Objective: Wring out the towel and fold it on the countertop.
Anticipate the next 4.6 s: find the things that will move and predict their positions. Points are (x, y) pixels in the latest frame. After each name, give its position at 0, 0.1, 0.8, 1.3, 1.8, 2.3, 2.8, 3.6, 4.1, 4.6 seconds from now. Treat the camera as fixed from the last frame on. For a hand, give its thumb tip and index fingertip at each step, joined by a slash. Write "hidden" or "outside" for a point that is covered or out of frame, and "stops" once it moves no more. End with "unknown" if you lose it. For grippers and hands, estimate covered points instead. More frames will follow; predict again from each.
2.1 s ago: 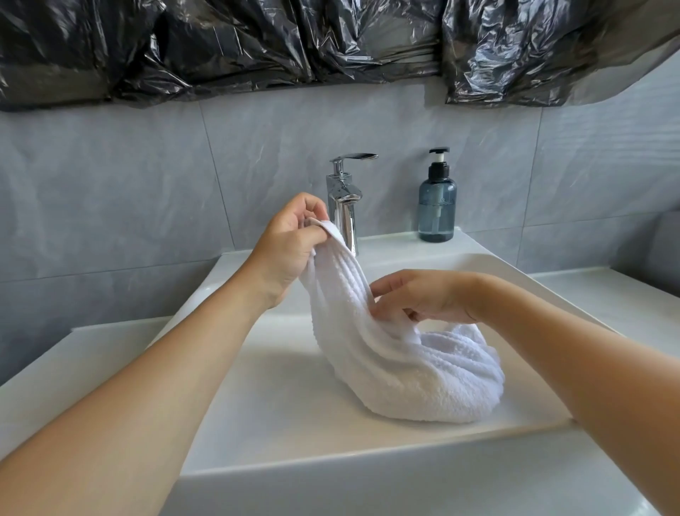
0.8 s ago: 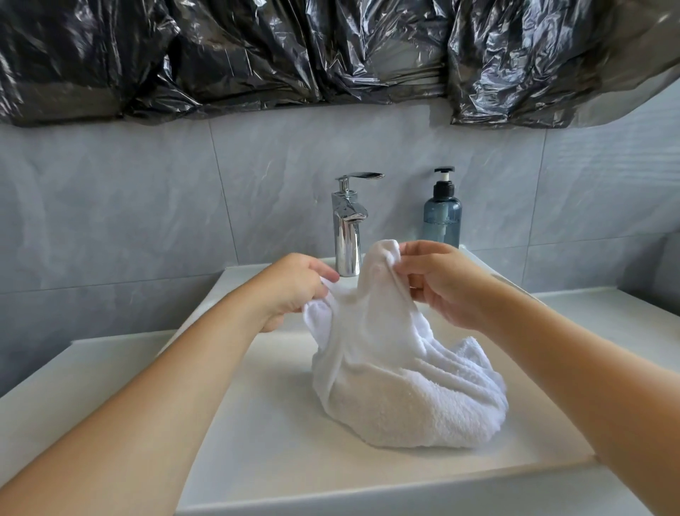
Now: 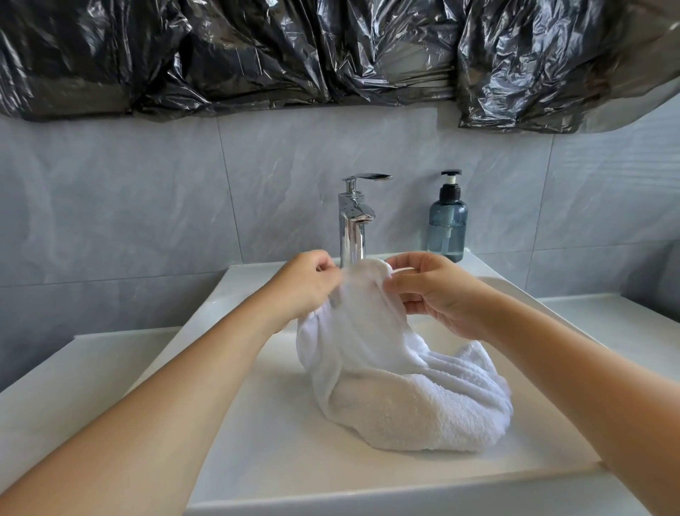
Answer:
wet white towel with orange lettering: (395, 372) (395, 375) (415, 374) (416, 373) (439, 394) (529, 367) (437, 274) (541, 366) (419, 383) (439, 395)
left hand: (333, 273)/(334, 281) (326, 259)/(328, 267) (334, 291)/(372, 264) (322, 256)/(360, 259) (314, 322)/(321, 319) (367, 193)/(398, 202) (257, 113)/(288, 99) (299, 221)/(329, 213) (296, 238)/(310, 257) (328, 340)/(321, 334)
right hand: (383, 292)/(375, 280) (387, 310)/(375, 305) (377, 346)/(375, 335) (376, 357)/(376, 347) (378, 390)/(394, 371) (491, 307)/(471, 300) (397, 170)/(416, 163) (422, 277)/(432, 257) (330, 327)/(324, 347) (350, 329)/(341, 317)

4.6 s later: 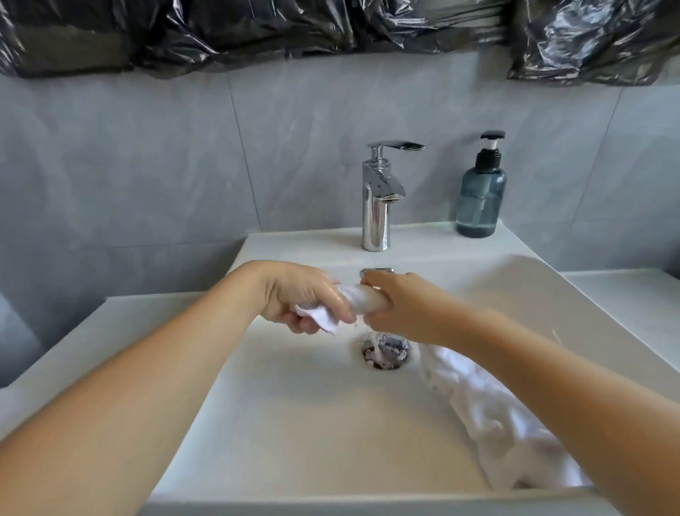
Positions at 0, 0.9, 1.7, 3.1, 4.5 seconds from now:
wet white towel with orange lettering: (462, 385) (459, 383) (462, 383) (461, 383) (462, 423)
left hand: (351, 327)/(343, 317) (359, 262)/(347, 272) (350, 311)/(362, 287) (331, 276)/(369, 240) (301, 325)/(288, 330)
right hand: (373, 312)/(363, 299) (360, 313)/(374, 313) (373, 333)/(372, 329) (372, 304)/(374, 298) (332, 323)/(336, 329)

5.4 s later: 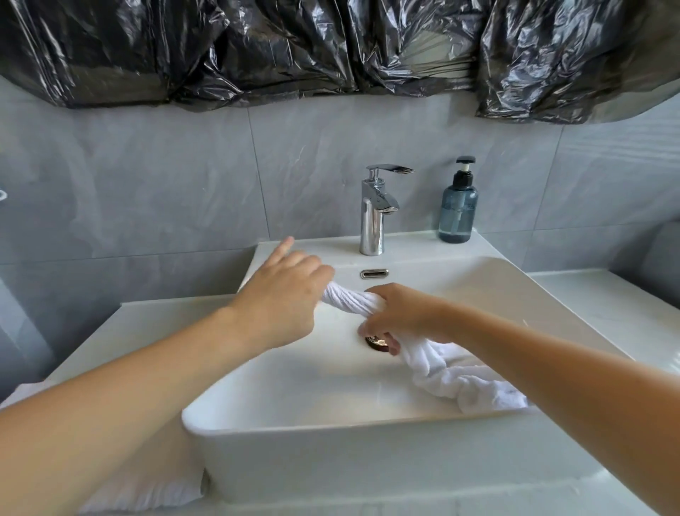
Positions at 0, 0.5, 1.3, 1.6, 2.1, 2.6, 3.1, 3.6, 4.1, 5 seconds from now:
wet white towel with orange lettering: (427, 360) (339, 349) (342, 344) (326, 377) (372, 348) (374, 337) (285, 459) (318, 395) (458, 346) (448, 343)
left hand: (303, 289)/(321, 281) (316, 361)/(293, 354) (315, 363)/(301, 359) (321, 405)/(287, 413) (364, 373)/(360, 383) (368, 362)/(352, 355) (333, 378)/(332, 391) (349, 312)/(344, 318) (385, 348)/(413, 318) (365, 322)/(356, 314)
right hand: (364, 334)/(368, 322) (350, 370)/(357, 359) (344, 343)/(350, 345) (369, 374)/(372, 369) (385, 344)/(386, 348) (397, 353)/(396, 344) (387, 368)/(394, 350) (424, 349)/(421, 335) (487, 325)/(474, 324) (505, 322)/(494, 319)

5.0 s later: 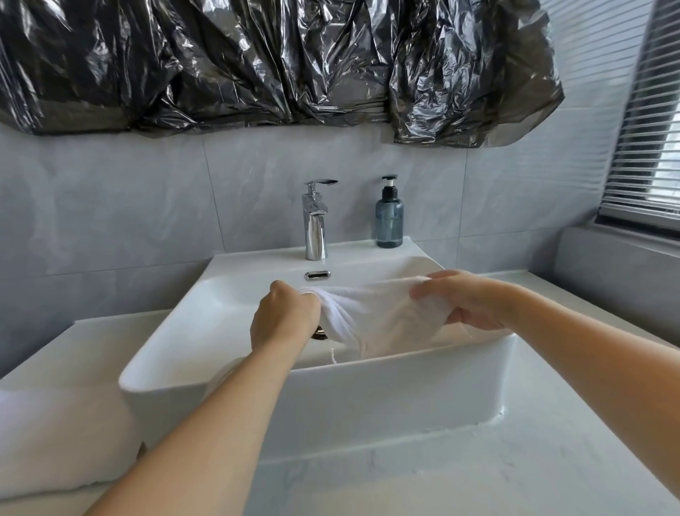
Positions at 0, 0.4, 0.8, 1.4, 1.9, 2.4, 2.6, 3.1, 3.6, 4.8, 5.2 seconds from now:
wet white towel with orange lettering: (367, 317) (364, 312) (370, 322) (372, 315) (371, 315) (375, 314) (370, 327) (352, 307) (375, 309) (340, 303) (331, 304)
left hand: (295, 303)/(289, 299) (285, 299)/(277, 299) (296, 312)/(289, 314) (301, 299)/(290, 314) (292, 300)/(280, 314) (295, 303)/(286, 316) (300, 307)/(290, 318) (289, 295)/(300, 304) (305, 298)/(312, 313) (304, 301)/(314, 286) (301, 307)/(306, 298)
right hand: (410, 295)/(404, 296) (412, 290)/(392, 271) (407, 283)/(389, 282) (416, 290)/(402, 281) (427, 285)/(415, 283) (423, 256)/(422, 236) (433, 310)/(422, 282) (418, 281)/(422, 292) (448, 247)/(459, 251) (344, 326)/(354, 318) (335, 328)/(343, 317)

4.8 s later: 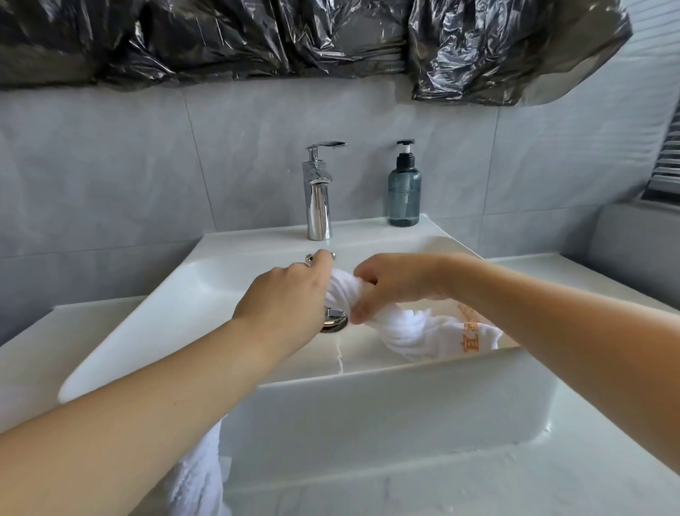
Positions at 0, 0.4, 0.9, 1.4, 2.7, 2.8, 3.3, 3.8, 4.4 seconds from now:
wet white towel with orange lettering: (345, 291) (335, 292) (273, 365) (254, 366) (354, 249) (360, 265) (294, 339) (281, 351) (280, 354)
left hand: (301, 288)/(314, 269) (298, 295)/(304, 285) (350, 328)/(330, 325) (306, 286)/(298, 278) (328, 248)/(325, 249) (331, 270)/(329, 246) (341, 251)/(342, 253) (326, 241)/(339, 232) (333, 245)/(339, 241)
right hand: (350, 320)/(363, 309) (339, 321)/(349, 308) (348, 284)/(344, 274) (373, 304)/(380, 298) (379, 290)/(386, 282) (390, 282)/(390, 278) (375, 293)/(375, 273) (356, 283)/(367, 263) (372, 277)/(380, 266)

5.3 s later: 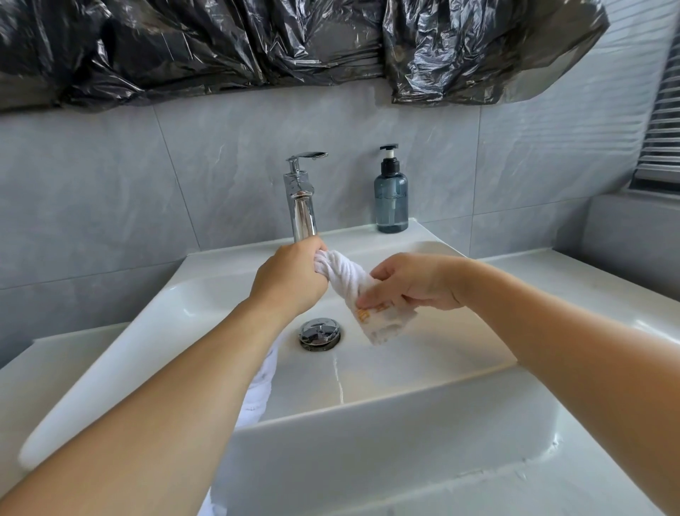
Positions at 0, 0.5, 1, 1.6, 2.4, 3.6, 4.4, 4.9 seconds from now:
wet white towel with orange lettering: (262, 381) (261, 382) (261, 391) (288, 376) (257, 388) (257, 391) (388, 295) (371, 276)
left hand: (316, 264)/(324, 260) (318, 259)/(319, 262) (323, 256)/(326, 252) (365, 310)/(355, 304) (328, 256)/(324, 256) (339, 346)/(330, 349) (326, 297)/(336, 282) (364, 284)/(343, 292)
right hand: (362, 306)/(362, 303) (373, 262)/(349, 285) (365, 300)/(347, 290) (366, 271)/(364, 248) (369, 322)/(358, 308) (419, 297)/(417, 297) (455, 318)/(453, 322) (410, 288)/(405, 280)

